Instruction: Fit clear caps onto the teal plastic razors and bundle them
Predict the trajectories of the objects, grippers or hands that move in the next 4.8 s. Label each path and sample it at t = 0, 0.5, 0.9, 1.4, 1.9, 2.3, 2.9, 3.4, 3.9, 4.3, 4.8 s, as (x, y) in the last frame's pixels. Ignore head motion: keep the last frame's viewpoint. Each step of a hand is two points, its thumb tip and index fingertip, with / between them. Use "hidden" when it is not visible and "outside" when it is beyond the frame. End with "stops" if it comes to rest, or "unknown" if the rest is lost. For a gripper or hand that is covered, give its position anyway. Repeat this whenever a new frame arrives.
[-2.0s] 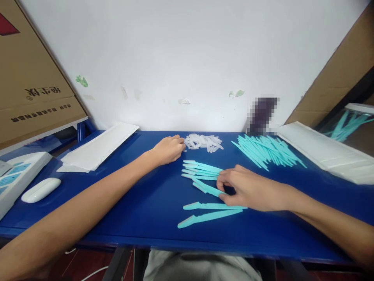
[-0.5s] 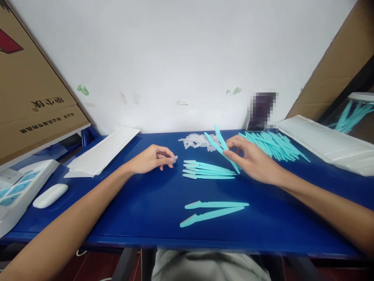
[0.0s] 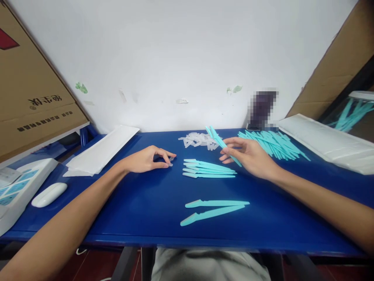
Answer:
pair of teal razors: (223, 145) (234, 131) (217, 149) (212, 166) (202, 181) (199, 183) (204, 170) hidden hidden hidden hidden
teal plastic razor: (217, 203) (217, 203) (217, 203) (217, 203) (217, 203) (217, 203) (217, 203) (217, 203) (217, 203) (208, 199) (205, 196)
teal plastic razor: (213, 213) (213, 213) (213, 213) (213, 213) (213, 213) (213, 213) (213, 213) (213, 213) (213, 213) (208, 205) (205, 198)
clear plastic caps: (171, 164) (172, 164) (172, 164) (177, 176) (186, 182) (189, 183) hidden hidden hidden hidden hidden
left hand: (171, 167)/(171, 168) (171, 167)/(172, 167) (169, 168)/(172, 169) (178, 179)/(173, 177) (186, 184)/(174, 179) (191, 187)/(183, 181) (195, 173)/(189, 168) (192, 169)/(194, 153) (175, 147)/(174, 159) (177, 151)/(175, 161) (177, 152)/(177, 158)
right hand: (222, 148)/(221, 145) (232, 140)/(235, 136) (222, 155)/(220, 150) (221, 170)/(208, 165) (222, 182)/(204, 180) (220, 187)/(202, 183) (216, 175)/(207, 170) (213, 171)/(207, 169) (215, 208)/(212, 199) (215, 205)/(216, 203) (217, 198)/(212, 199)

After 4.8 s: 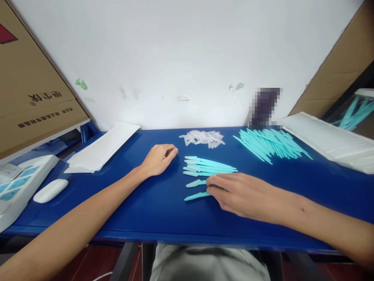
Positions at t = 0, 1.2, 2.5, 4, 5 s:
teal plastic razor: (206, 194) (218, 155) (214, 160) (201, 189) hidden
teal plastic razor: (206, 195) (218, 156) (214, 161) (201, 191) hidden
clear plastic caps: hidden (188, 160) (199, 194) (193, 189) hidden
left hand: (178, 149)/(177, 156) (186, 166)/(189, 163) (200, 197)/(195, 192) (194, 194)/(184, 194) (168, 141)/(161, 153)
right hand: (218, 196)/(212, 196) (224, 159)/(217, 156) (225, 163)/(214, 160) (218, 192)/(206, 189) (216, 186)/(207, 161)

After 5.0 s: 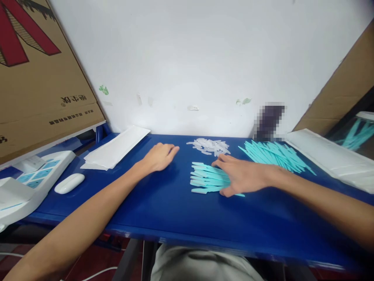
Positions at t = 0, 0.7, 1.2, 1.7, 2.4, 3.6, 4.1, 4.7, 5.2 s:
bundle of capped teal razors: (213, 178) (223, 180) (242, 154) (226, 165) (223, 171) hidden hidden hidden hidden
white padded mailer: (119, 146) (119, 143) (154, 117) (195, 168) (181, 177) (247, 156) (366, 119) (336, 148) (332, 151)
left hand: (177, 147)/(169, 157) (139, 139)/(132, 125) (146, 118)/(139, 102) (188, 171)/(181, 171) (196, 192)/(196, 168) (263, 154)/(258, 126) (190, 152)/(191, 153) (192, 153)/(192, 154) (160, 138)/(158, 137)
right hand: (221, 192)/(213, 168) (225, 179)/(220, 179) (221, 159)/(233, 165) (217, 169)/(225, 175) (235, 167)/(234, 170) unknown

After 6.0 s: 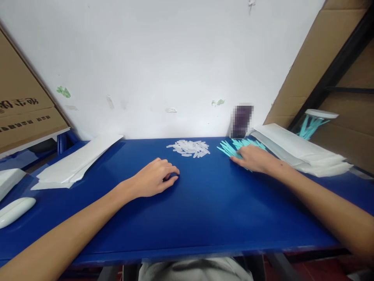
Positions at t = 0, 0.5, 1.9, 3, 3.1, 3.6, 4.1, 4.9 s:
bunch of uncapped teal razors: (234, 153) (206, 179) (195, 181) (194, 183) (194, 183) (194, 185) (196, 186) (198, 186)
left hand: (178, 178)/(177, 179) (173, 163)/(167, 170) (175, 170)/(179, 171) (178, 187)/(184, 178) (178, 190)/(186, 179) (183, 191)/(192, 177) (180, 185)/(186, 173) (182, 188)/(191, 171)
right hand: (229, 157)/(242, 163) (218, 185)/(212, 183) (205, 187)/(194, 179) (203, 189)/(194, 184) (203, 190)/(194, 184) (203, 191)/(194, 185) (204, 190)/(193, 173) (232, 147)/(231, 143)

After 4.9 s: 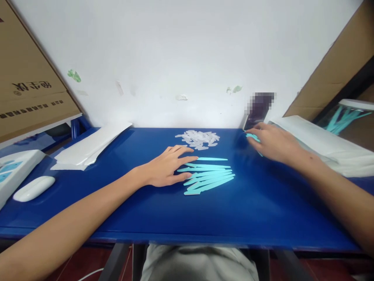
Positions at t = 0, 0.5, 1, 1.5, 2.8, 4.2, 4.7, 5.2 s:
teal plastic razor: hidden hidden hidden hidden (205, 153) (210, 161) (214, 158) (218, 153)
left hand: (191, 177)/(201, 161) (207, 190)/(212, 165) (197, 192)/(209, 169) (185, 159)/(191, 152) (177, 141)/(181, 134) (174, 147)/(175, 145) (174, 147)/(175, 147) (180, 151)/(178, 153)
right hand: (246, 138)/(244, 134) (254, 138)/(262, 143) (254, 137)/(259, 141) (257, 147)/(271, 152) (210, 156)/(210, 158) (218, 160)/(219, 164) (221, 158)/(220, 159) (228, 153)/(233, 158)

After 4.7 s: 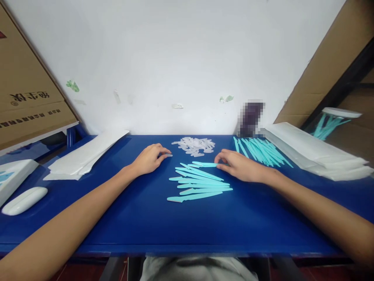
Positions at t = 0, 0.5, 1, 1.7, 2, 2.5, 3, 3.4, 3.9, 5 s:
teal plastic razor: (210, 165) (214, 159) (228, 148) (204, 158) (209, 157) (210, 159) (210, 159) (209, 159) (203, 161) (199, 164)
clear plastic cap: (170, 155) (177, 159) (200, 162) (179, 160) (178, 159) (176, 158) (174, 157) (173, 156) (187, 161) (187, 163)
left hand: (171, 155)/(172, 155) (177, 158)/(175, 160) (200, 161)/(200, 164) (178, 160)/(180, 158) (178, 160)/(180, 156) (178, 161)/(174, 160) (173, 156)/(176, 155) (170, 157)/(172, 158) (184, 167)/(188, 168) (186, 166)/(189, 166)
right hand: (216, 165)/(216, 166) (223, 160)/(228, 164) (241, 151)/(237, 151) (213, 159)/(209, 157) (219, 161)/(213, 158) (215, 161)/(209, 156) (215, 161)/(208, 156) (214, 161)/(208, 155) (212, 162)/(200, 155) (206, 163)/(198, 155)

